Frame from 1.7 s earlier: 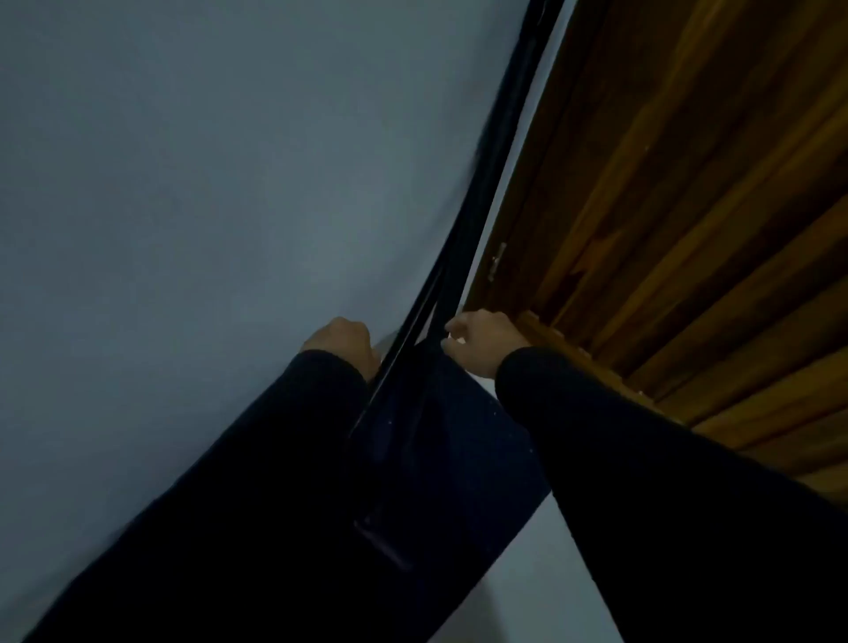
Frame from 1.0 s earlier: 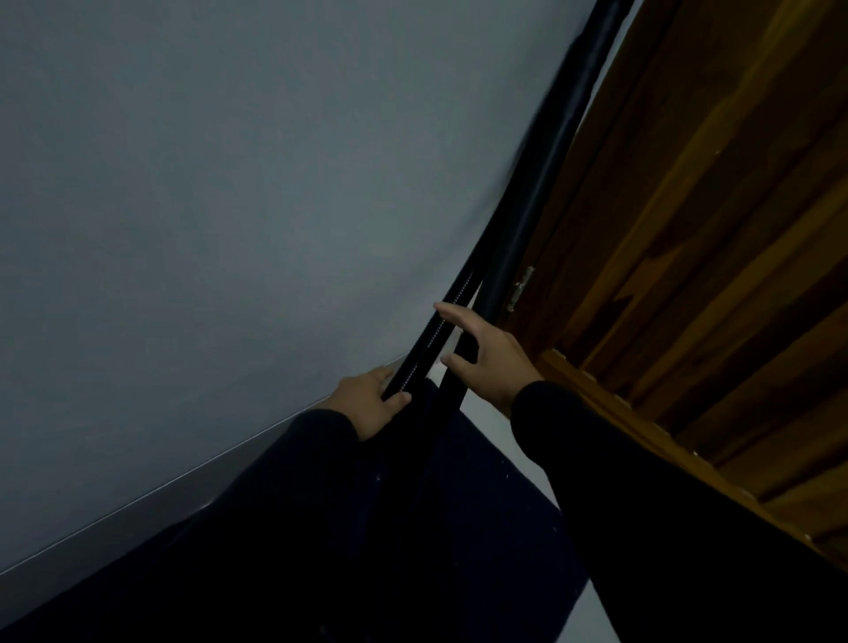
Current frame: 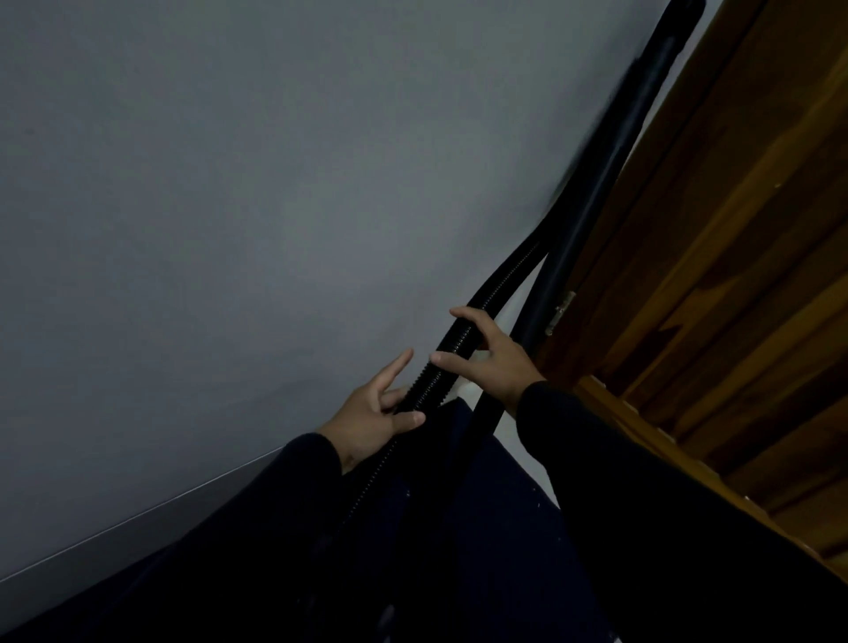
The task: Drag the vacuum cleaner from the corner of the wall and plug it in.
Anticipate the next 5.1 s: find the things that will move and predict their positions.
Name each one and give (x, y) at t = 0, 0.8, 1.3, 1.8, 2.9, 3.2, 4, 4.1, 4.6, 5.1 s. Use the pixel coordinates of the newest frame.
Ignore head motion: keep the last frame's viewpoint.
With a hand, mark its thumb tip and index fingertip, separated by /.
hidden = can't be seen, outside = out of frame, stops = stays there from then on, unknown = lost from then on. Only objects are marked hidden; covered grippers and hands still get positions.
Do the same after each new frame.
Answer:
black vacuum wand with hose and floor nozzle: (537, 305) (494, 329) (506, 331) (583, 276) hidden hidden hidden hidden hidden hidden
left hand: (420, 421)/(413, 352) outside/(240, 588) outside outside unknown
right hand: (422, 355)/(442, 309) (392, 395)/(409, 340) (413, 388)/(417, 332) (532, 275)/(527, 195) unknown

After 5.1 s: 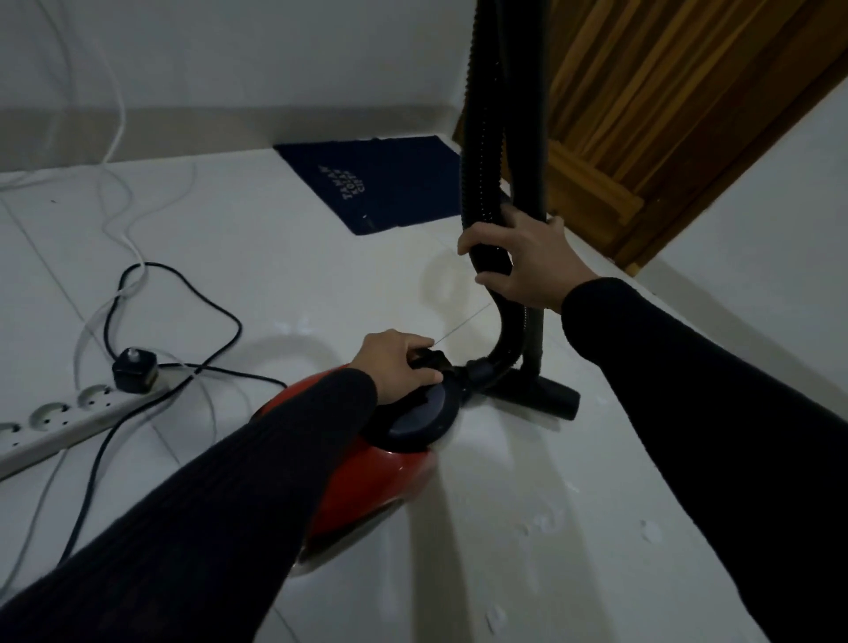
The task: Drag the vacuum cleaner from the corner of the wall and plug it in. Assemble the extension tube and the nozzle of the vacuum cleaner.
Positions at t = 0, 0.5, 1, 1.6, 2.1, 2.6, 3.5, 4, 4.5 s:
red canister vacuum cleaner: (364, 451) (354, 466) (338, 445) stops
black vacuum wand with hose and floor nozzle: (527, 192) (497, 203) (475, 218) (451, 217) (454, 242) (439, 211) (474, 320) (484, 310) (444, 359)
left hand: (443, 373)/(432, 341) (415, 389)/(391, 375) (286, 451)/(309, 380) (290, 446)/(319, 379) (412, 247)/(470, 208) (395, 164)/(440, 110) (476, 337)/(494, 291) (534, 286)/(506, 248) (563, 325)/(517, 275)
right hand: (479, 276)/(463, 249) (461, 292)/(441, 268) (446, 294)/(423, 273) (431, 304)/(408, 283) (430, 311)/(406, 290) (403, 293)/(391, 243) (515, 300)/(548, 316) (518, 275)/(532, 316) (459, 319)/(488, 362)

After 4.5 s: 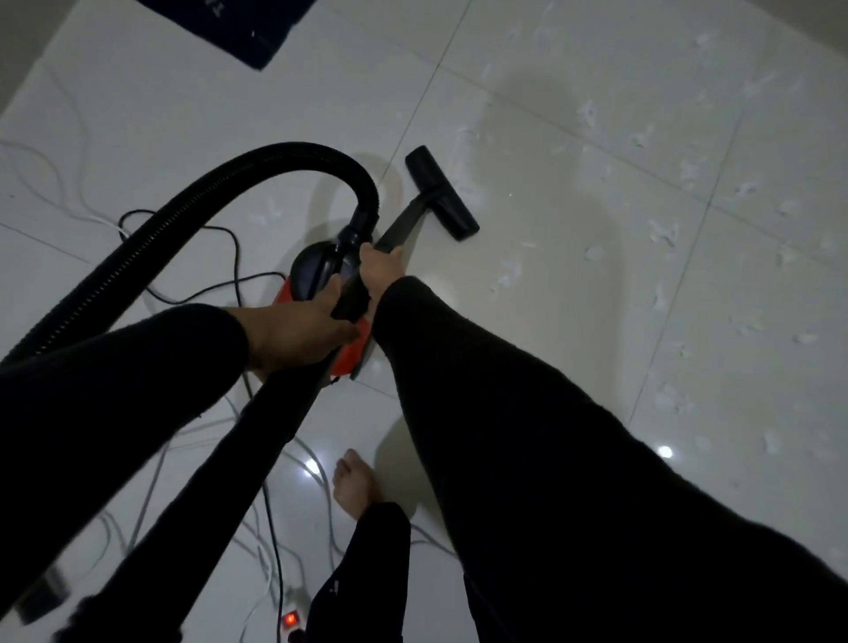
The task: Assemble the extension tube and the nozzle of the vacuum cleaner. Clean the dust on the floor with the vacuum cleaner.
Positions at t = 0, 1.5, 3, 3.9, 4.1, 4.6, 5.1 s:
black vacuum wand with hose and floor nozzle: (347, 305) (403, 293) (263, 397) (395, 228) (421, 188) (450, 108) outside
left hand: (362, 332)/(356, 265) (437, 307)/(399, 243) (277, 465)/(242, 365) (432, 228)/(406, 164) (477, 173)/(435, 121) (491, 76)/(463, 38) outside
right hand: (358, 246)/(397, 246) (391, 242)/(404, 238) (261, 332)/(296, 314) (392, 180)/(410, 171) (417, 149)/(436, 145) (442, 70)/(461, 78) outside

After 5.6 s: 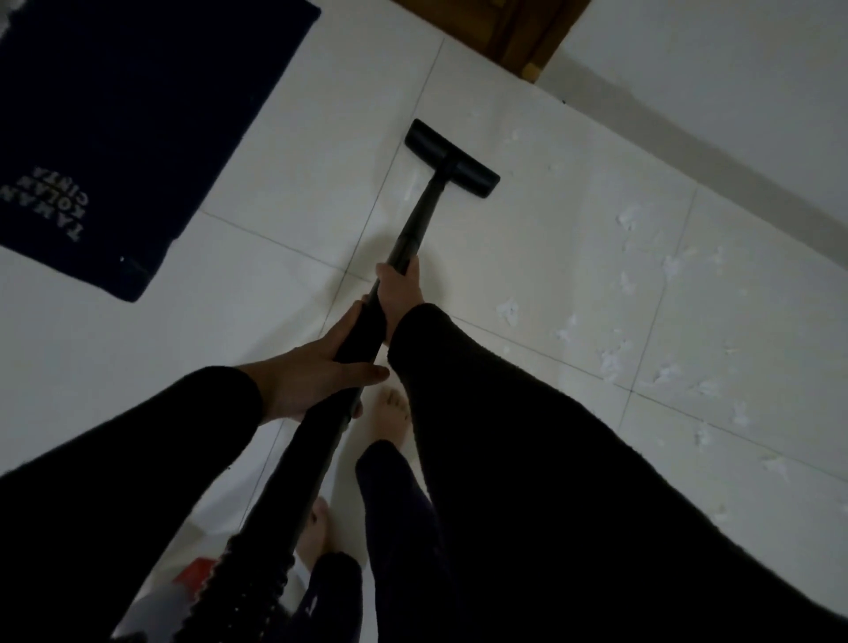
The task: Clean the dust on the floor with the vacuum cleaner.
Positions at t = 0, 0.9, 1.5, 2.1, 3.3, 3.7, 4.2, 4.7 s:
black vacuum wand with hose and floor nozzle: (366, 334) (447, 201) (498, 241) (519, 315) (508, 470) (494, 559) (451, 640) outside
left hand: (392, 371)/(379, 293) (474, 197)/(460, 144) (523, 240)/(516, 181) (554, 333)/(551, 265) (555, 541)/(549, 458) outside/(528, 552) outside outside
right hand: (378, 272)/(399, 256) (460, 152)/(484, 144) (510, 192)/(520, 187) (529, 256)/(536, 247) (507, 390)/(521, 366) (499, 464)/(508, 436) (462, 528)/(483, 490) (437, 562)/(453, 525)

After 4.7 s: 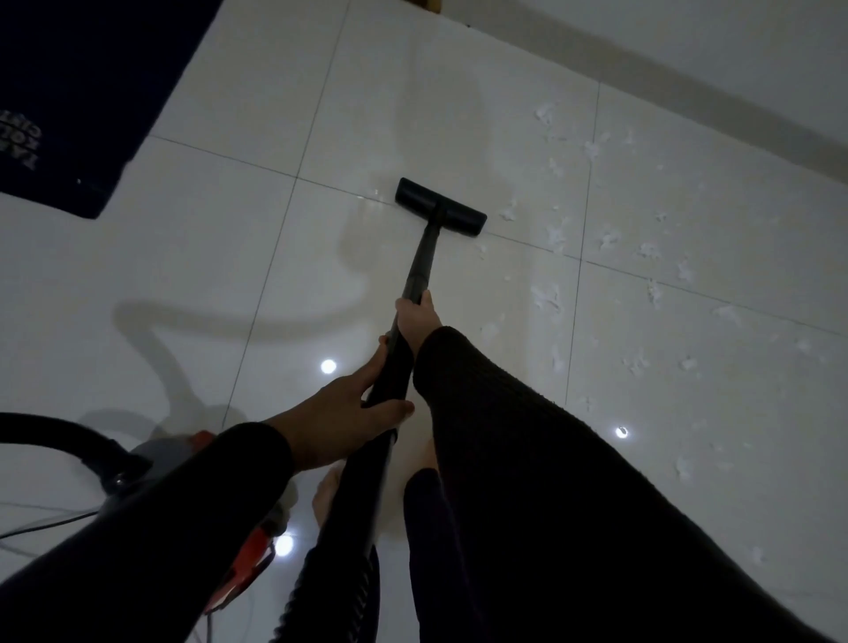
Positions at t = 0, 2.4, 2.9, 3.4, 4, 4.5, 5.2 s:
black vacuum wand with hose and floor nozzle: (395, 371) outside outside outside outside outside (504, 607)
left hand: (415, 395)/(398, 319) outside outside outside outside outside outside/(513, 574)

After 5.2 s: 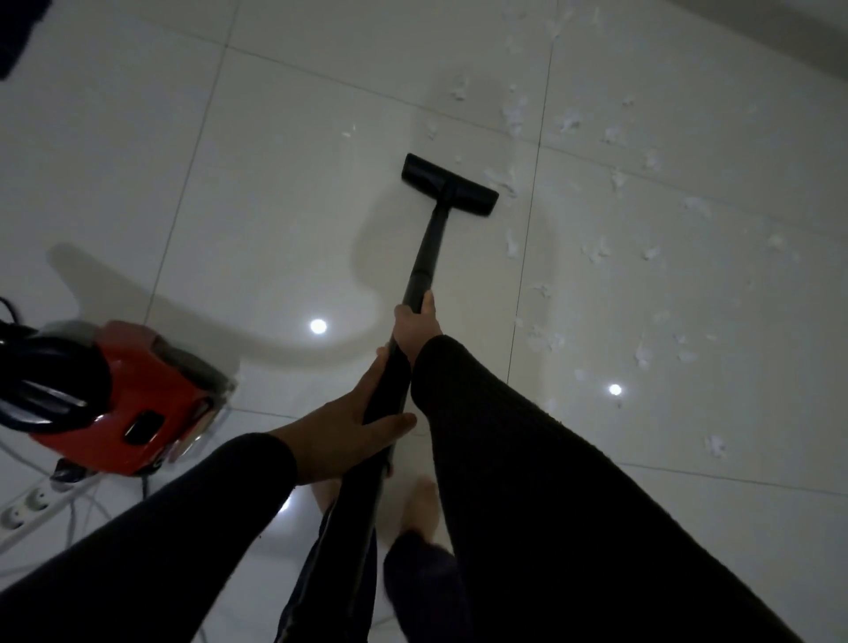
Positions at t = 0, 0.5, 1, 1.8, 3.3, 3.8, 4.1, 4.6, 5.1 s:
black vacuum wand with hose and floor nozzle: (392, 384) (417, 326) (452, 276) (465, 183) outside outside outside outside outside
left hand: (416, 408)/(391, 334) (444, 334)/(420, 264) (495, 267)/(466, 202) (502, 156)/(470, 114) outside outside outside outside outside
right hand: (397, 307)/(427, 289) (426, 253)/(454, 240) (450, 209)/(470, 201) (464, 128)/(485, 127) outside outside outside outside outside

